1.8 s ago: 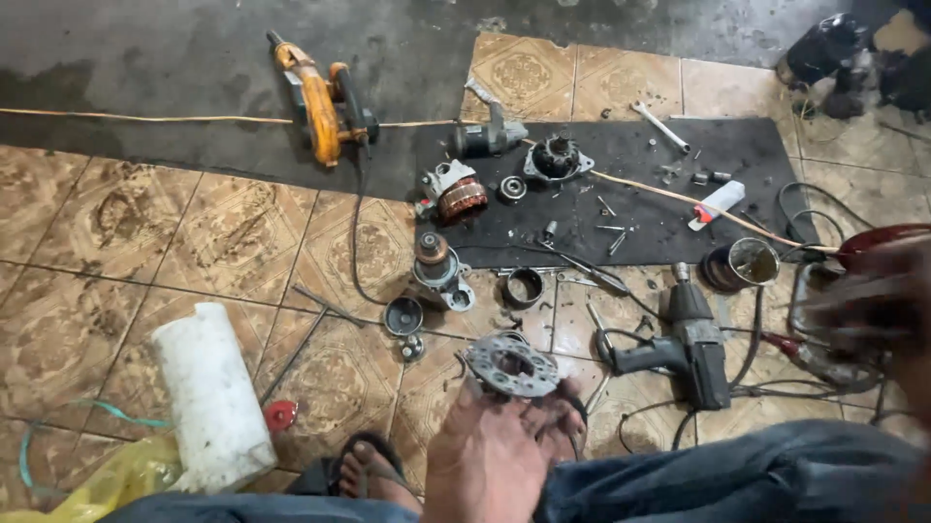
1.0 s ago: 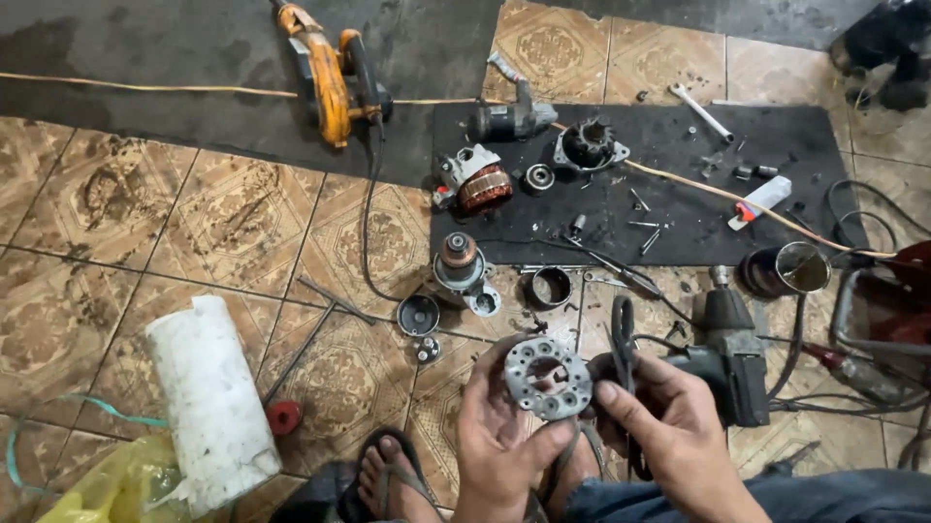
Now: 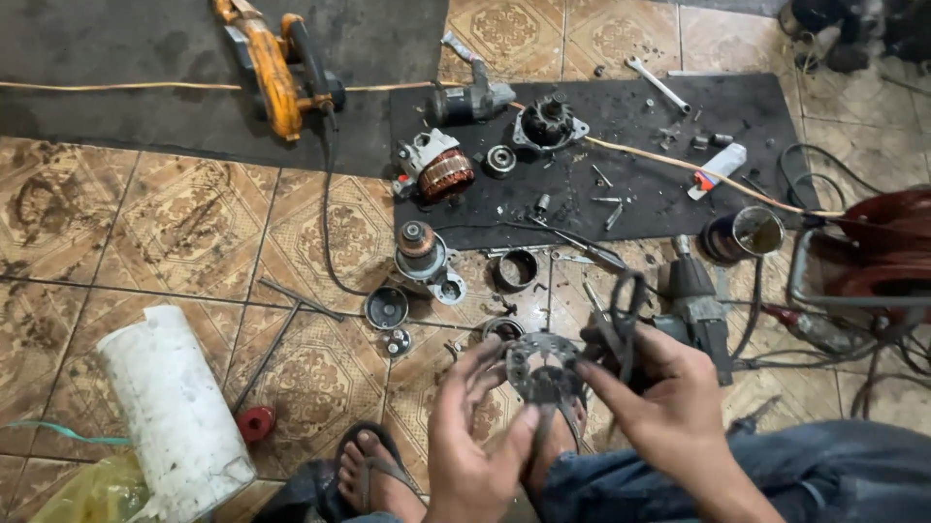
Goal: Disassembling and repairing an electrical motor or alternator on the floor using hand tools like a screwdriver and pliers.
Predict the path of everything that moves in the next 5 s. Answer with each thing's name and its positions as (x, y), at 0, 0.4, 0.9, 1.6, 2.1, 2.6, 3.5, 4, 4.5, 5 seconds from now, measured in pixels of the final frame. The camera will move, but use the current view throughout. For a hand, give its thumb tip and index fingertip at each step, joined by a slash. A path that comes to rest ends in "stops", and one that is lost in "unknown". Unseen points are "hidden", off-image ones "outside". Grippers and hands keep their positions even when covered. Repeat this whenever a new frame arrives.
round metal brush holder plate: (545, 369) (498, 373) (484, 347) (489, 349) (483, 342) (490, 348) (480, 349) (478, 345) (492, 345) (500, 393)
black-handled scissors: (617, 331) (556, 366) (562, 364) (548, 363) (579, 346) (606, 341) (585, 386) (577, 365) (579, 345) (578, 351)
left hand: (532, 422)/(499, 346) (525, 387)/(510, 351) (467, 373)/(468, 346) (494, 377)/(484, 349) (489, 371)/(459, 333) (505, 382)/(469, 332) (500, 380)/(454, 333) (494, 379)/(459, 333) (483, 374)/(473, 334) (469, 377)/(477, 379)
right hand: (585, 377)/(592, 343) (548, 398)/(554, 367) (576, 396)/(578, 384) (567, 392)/(569, 380) (580, 372)/(582, 363) (572, 353)/(584, 333) (540, 377)/(554, 363) (541, 372)/(540, 360) (555, 351)/(550, 339) (568, 361)/(559, 358)

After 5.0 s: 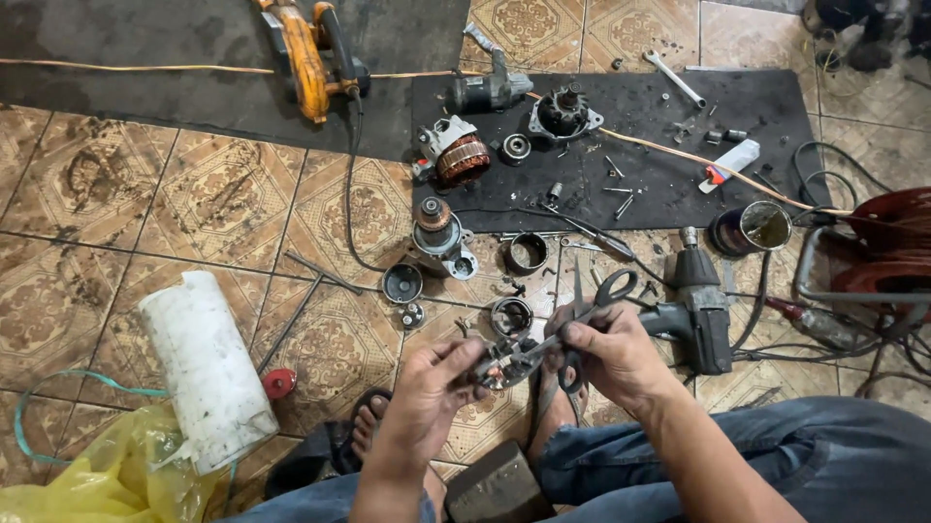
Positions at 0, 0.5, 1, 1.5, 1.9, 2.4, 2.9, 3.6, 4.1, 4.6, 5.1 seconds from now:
round metal brush holder plate: (503, 365) (518, 395) (505, 370) (491, 342) (496, 336) (501, 325) (492, 321) (485, 317) (487, 315) (507, 320) (504, 316)
black-handled scissors: (576, 325) (560, 335) (557, 326) (569, 332) (565, 328) (574, 317) (568, 345) (543, 369) (544, 342) (498, 332) (510, 293)
left hand: (474, 348)/(482, 352) (497, 372)/(496, 380) (495, 336)/(496, 342) (476, 315)/(478, 324) (482, 325)/(476, 313) (507, 363)/(474, 298) (513, 354)/(460, 308) (524, 349)/(460, 307) (519, 341)/(463, 309) (492, 345)/(478, 326) (477, 330)/(458, 313)
right hand: (566, 334)/(559, 332) (559, 343)/(554, 347) (542, 341)/(541, 339) (534, 345)/(533, 349) (529, 341)/(529, 343) (544, 326)/(544, 326) (528, 342)/(528, 344) (516, 352)/(509, 341) (503, 336)/(506, 329) (526, 321)/(515, 301) (526, 317)/(531, 316)

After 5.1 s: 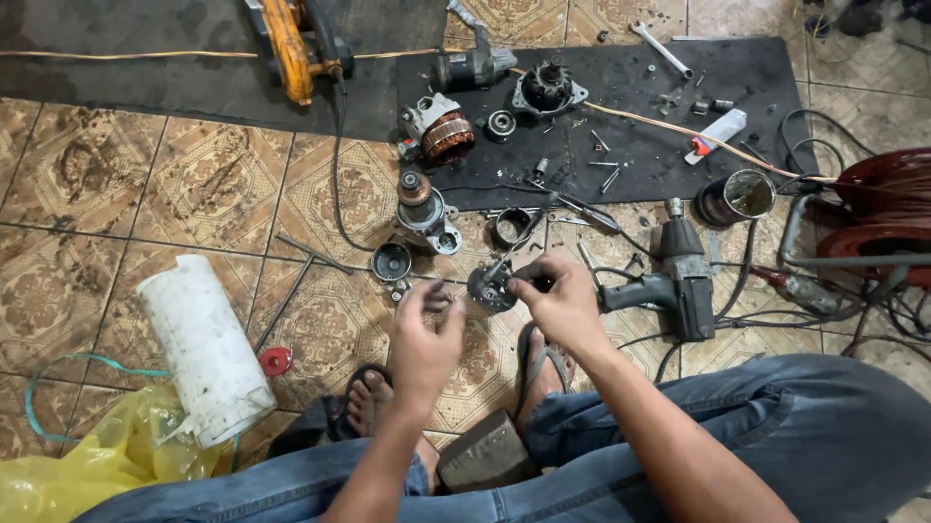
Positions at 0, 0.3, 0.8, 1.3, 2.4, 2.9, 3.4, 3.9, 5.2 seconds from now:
round metal brush holder plate: (492, 289) (490, 289) (483, 302) (468, 285) (504, 267) (502, 275) (498, 277) (502, 278) (502, 271)
black-handled scissors: (498, 267) (497, 269) (484, 279) (523, 276) (530, 284) (532, 286) (530, 287) (534, 290) (557, 263)
left hand: (465, 303)/(447, 288) (483, 305)/(480, 316) (482, 294)/(481, 308) (483, 295)/(472, 307) (526, 285)/(492, 263) (512, 290)/(489, 266) (508, 276)/(482, 269) (515, 282)/(486, 265) (517, 277)/(484, 266)
right hand: (514, 290)/(519, 289) (501, 297)/(507, 300) (490, 301)/(498, 307) (549, 276)/(545, 266) (517, 282)/(521, 282) (515, 291)/(519, 294) (519, 297)/(519, 300) (520, 297)/(520, 295) (556, 251)/(555, 265)

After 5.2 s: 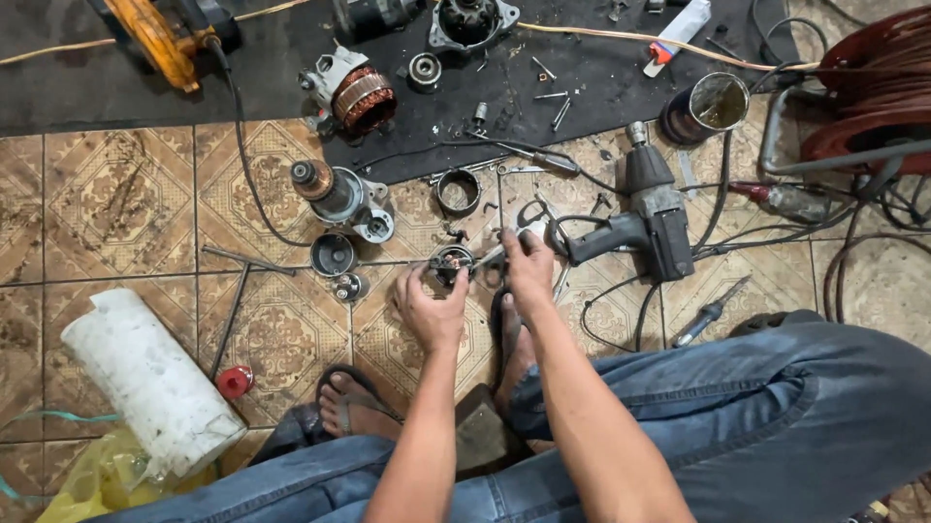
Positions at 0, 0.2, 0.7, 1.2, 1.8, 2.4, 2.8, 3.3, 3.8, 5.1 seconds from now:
round metal brush holder plate: (451, 266) (451, 266) (459, 269) (455, 264) (455, 267) (457, 272) (451, 277) (459, 289) (457, 287) (423, 290)
black-handled scissors: (514, 243) (519, 240) (482, 247) (472, 236) (472, 238) (471, 254) (458, 254) (502, 243) (476, 266) (459, 307)
left hand: (468, 270)/(429, 263) (469, 270)/(431, 264) (463, 256)/(440, 266) (471, 258)/(453, 271) (469, 259)/(451, 274) (433, 275)/(431, 276) (449, 300)/(447, 297) (439, 309)/(447, 259) (438, 303)/(447, 268) (433, 319)/(407, 273)
right hand: (510, 230)/(511, 245) (510, 229)/(512, 243) (476, 270)/(486, 252) (476, 261)/(487, 253) (475, 259)/(486, 251) (460, 297)/(476, 261) (470, 298)/(463, 259) (493, 269)/(492, 258) (474, 301)/(480, 289) (451, 305)/(441, 297)

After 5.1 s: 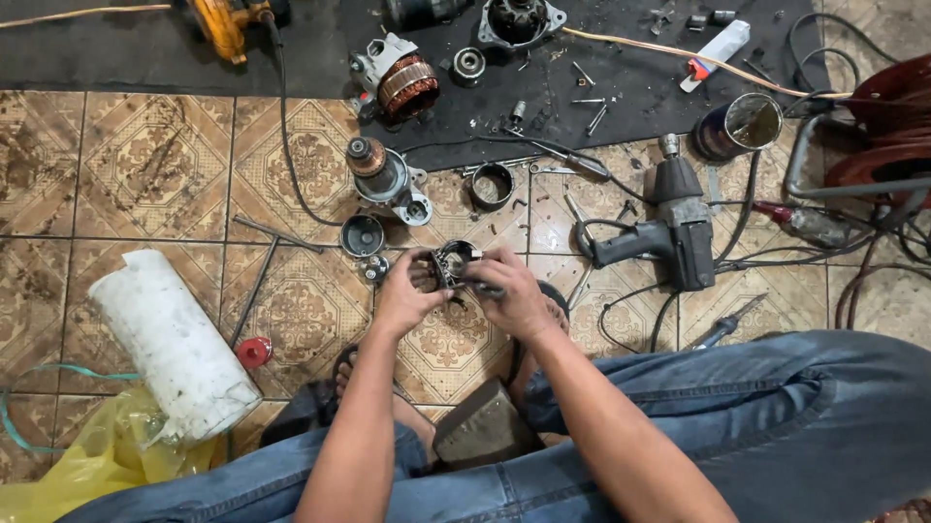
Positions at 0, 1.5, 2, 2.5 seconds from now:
black-handled scissors: (482, 288) (473, 295) (471, 295) (465, 296)

